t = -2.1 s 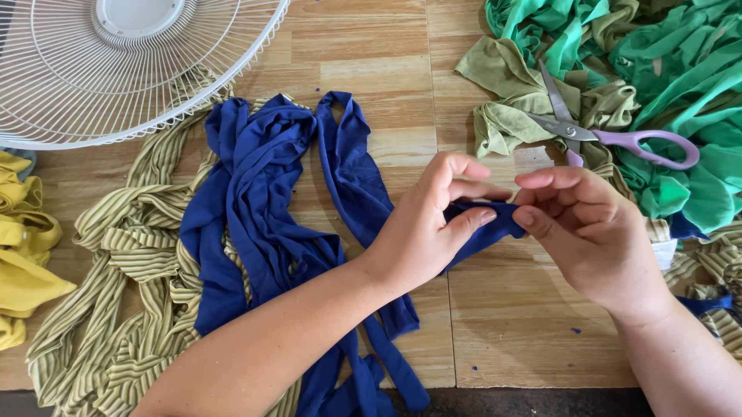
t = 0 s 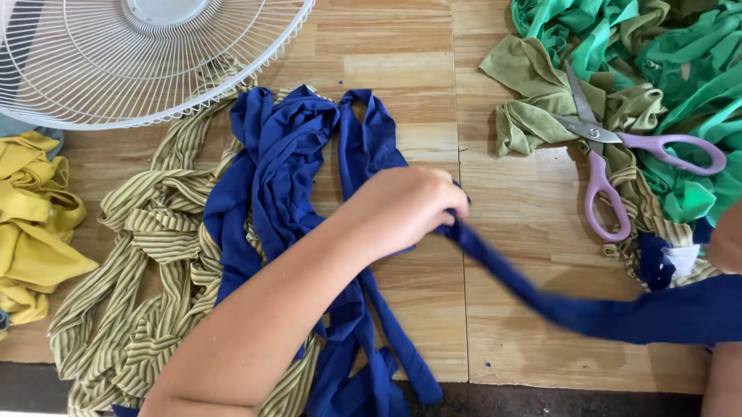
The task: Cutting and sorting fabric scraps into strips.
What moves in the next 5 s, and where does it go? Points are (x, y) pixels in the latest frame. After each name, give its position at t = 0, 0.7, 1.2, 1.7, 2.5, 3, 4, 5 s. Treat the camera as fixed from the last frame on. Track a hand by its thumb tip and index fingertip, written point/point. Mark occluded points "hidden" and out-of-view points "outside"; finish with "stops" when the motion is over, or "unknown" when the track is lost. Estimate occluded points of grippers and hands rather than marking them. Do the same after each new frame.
purple-handled scissors: (611, 141) (611, 141) (611, 141) (611, 141) (611, 141) (613, 141) (739, 122) (599, 134)
long blue fabric strip: (499, 266) (476, 198) (492, 222) (504, 218) (527, 221) (474, 210) (453, 203) (499, 222)
left hand: (447, 221)/(456, 219) (418, 229)/(401, 228) (467, 211)/(468, 202) (508, 227)/(515, 230) (525, 233)/(521, 221) (481, 186)/(482, 169) (454, 162)/(461, 150) (505, 247)/(504, 224)

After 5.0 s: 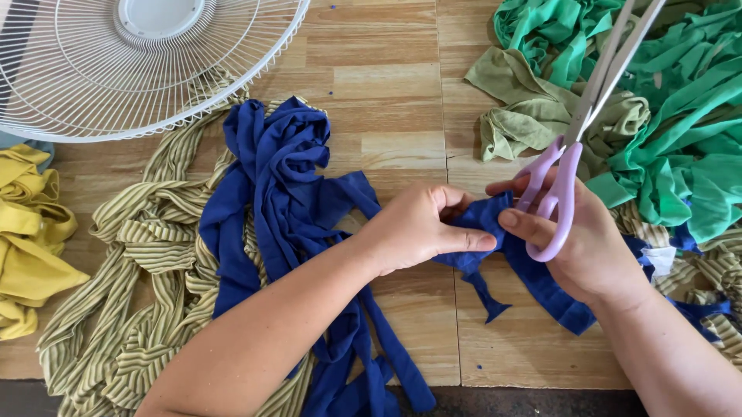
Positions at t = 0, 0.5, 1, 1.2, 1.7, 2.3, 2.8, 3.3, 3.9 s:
purple-handled scissors: (574, 139) (582, 138) (583, 135) (597, 139) (592, 140) (455, 208) (457, 210) (454, 215) (465, 214)
long blue fabric strip: (485, 224) (486, 227) (490, 227) (489, 234) (458, 189) (396, 150) (400, 152) (400, 156) (408, 156)
left hand: (490, 247)/(489, 226) (480, 250)/(483, 225) (487, 221)/(487, 215) (493, 229)/(486, 218) (469, 180)/(467, 195) (401, 108)/(408, 101) (402, 111)/(413, 111) (397, 113)/(408, 111) (418, 123)/(427, 126)
right hand: (511, 222)/(516, 188) (516, 216)/(530, 194) (520, 214)/(534, 194) (518, 217)/(532, 186) (516, 217)/(526, 194) (470, 276)/(451, 262) (457, 267)/(461, 265) (452, 269)/(458, 271) (460, 267)/(472, 272)

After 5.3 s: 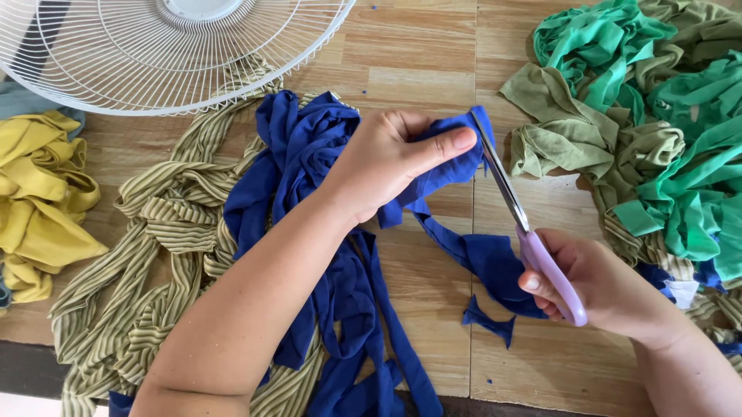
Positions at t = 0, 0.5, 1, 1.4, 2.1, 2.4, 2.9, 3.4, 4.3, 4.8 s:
purple-handled scissors: (523, 226) (532, 226) (532, 233) (538, 239) (532, 243) (532, 225) (666, 182) (583, 168) (493, 209) (491, 213)
long blue fabric strip: (446, 168) (450, 173) (446, 186) (448, 205) (438, 211) (441, 206) (510, 227) (483, 197) (459, 173) (454, 167)
left hand: (468, 142)/(468, 151) (464, 144)/(462, 157) (464, 160)/(462, 165) (469, 185)/(468, 186) (467, 200)/(461, 202) (468, 189)/(471, 186) (531, 201)/(540, 186) (502, 171)/(508, 158) (463, 133)/(467, 121) (455, 120)/(459, 106)
right hand: (520, 284)/(530, 283) (534, 282)/(552, 281) (534, 289)/(547, 285) (543, 294)/(566, 285) (538, 299)/(561, 289) (543, 276)/(556, 272) (551, 231)/(568, 198) (542, 236)/(536, 213) (486, 264)/(490, 252) (490, 267)/(488, 259)

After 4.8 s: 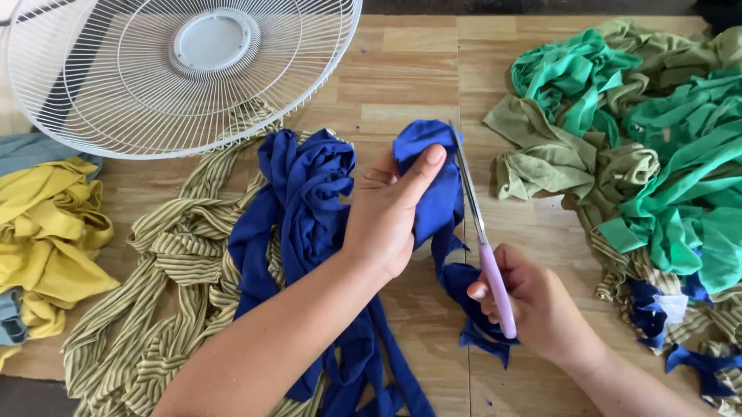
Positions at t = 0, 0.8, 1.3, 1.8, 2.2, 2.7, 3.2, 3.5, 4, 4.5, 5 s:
purple-handled scissors: (482, 239) (496, 233) (497, 240) (498, 248) (500, 247) (576, 180) (587, 192) (591, 180) (580, 188) stops
long blue fabric strip: (438, 199) (443, 203) (434, 209) (434, 212) (427, 216) (423, 213) (346, 160) (356, 168) (366, 175) (408, 176) (480, 218)
left hand: (436, 157)/(439, 144) (450, 169)/(458, 153) (451, 173)/(457, 158) (454, 178)/(458, 167) (450, 179)/(458, 168) (424, 146)/(443, 142) (315, 86)/(335, 75) (339, 95)/(354, 84) (354, 98)/(371, 87) (298, 91)/(316, 83) (322, 94)/(297, 67)
right hand: (484, 292)/(482, 283) (485, 291)/(495, 292) (489, 295)/(493, 293) (491, 303)/(500, 301) (495, 302)/(502, 303) (577, 224)/(627, 200) (636, 212)/(655, 200) (651, 196)/(664, 193) (562, 226)/(586, 203) (639, 197)/(626, 197) (652, 210)/(667, 209)

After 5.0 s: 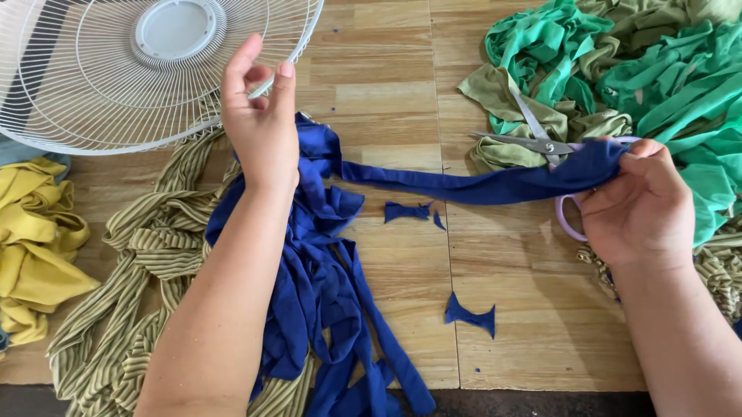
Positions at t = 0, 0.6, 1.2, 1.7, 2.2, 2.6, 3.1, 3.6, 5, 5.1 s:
long blue fabric strip: (464, 188) (506, 213) (485, 224) (476, 245) (525, 176) (480, 201) (495, 202) (430, 214) (494, 226) (493, 228)
left hand: (292, 67)/(264, 40) (486, 228)/(484, 218) (482, 225)/(479, 222) (489, 229)/(487, 204) (442, 206)/(444, 208) (390, 128)/(414, 131) (442, 213)/(456, 208) (302, 69)/(327, 58) (478, 209)/(480, 189) (484, 217)/(486, 190)
right hand: (630, 165)/(644, 163) (560, 200)/(578, 172) (492, 235)/(485, 208) (474, 260)/(460, 225) (711, 140)/(683, 161) (662, 136)/(668, 125) (529, 205)/(516, 207) (485, 292)/(473, 305) (518, 219)/(509, 200) (513, 218)/(503, 198)

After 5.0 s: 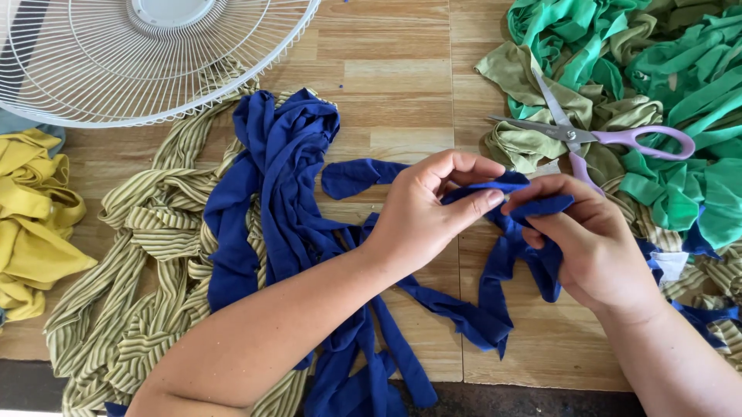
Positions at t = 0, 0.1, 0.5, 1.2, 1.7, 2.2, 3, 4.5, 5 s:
long blue fabric strip: (510, 220) (510, 222) (517, 229) (522, 230) (514, 229) (496, 236) (491, 243) (505, 238) (501, 240)
left hand: (496, 202)/(499, 179) (501, 210)/(505, 181) (500, 215)/(508, 206) (518, 239)/(517, 228) (506, 218)/(503, 192) (486, 209)/(485, 198) (484, 215)/(496, 195) (512, 223)/(508, 179) (508, 220)/(501, 199)
right hand: (535, 213)/(528, 193) (530, 211)/(520, 190) (532, 206)/(523, 200) (549, 194)/(544, 186) (534, 211)/(535, 194) (513, 230)/(541, 217) (508, 234)/(517, 202) (550, 198)/(544, 187) (530, 206)/(530, 201)

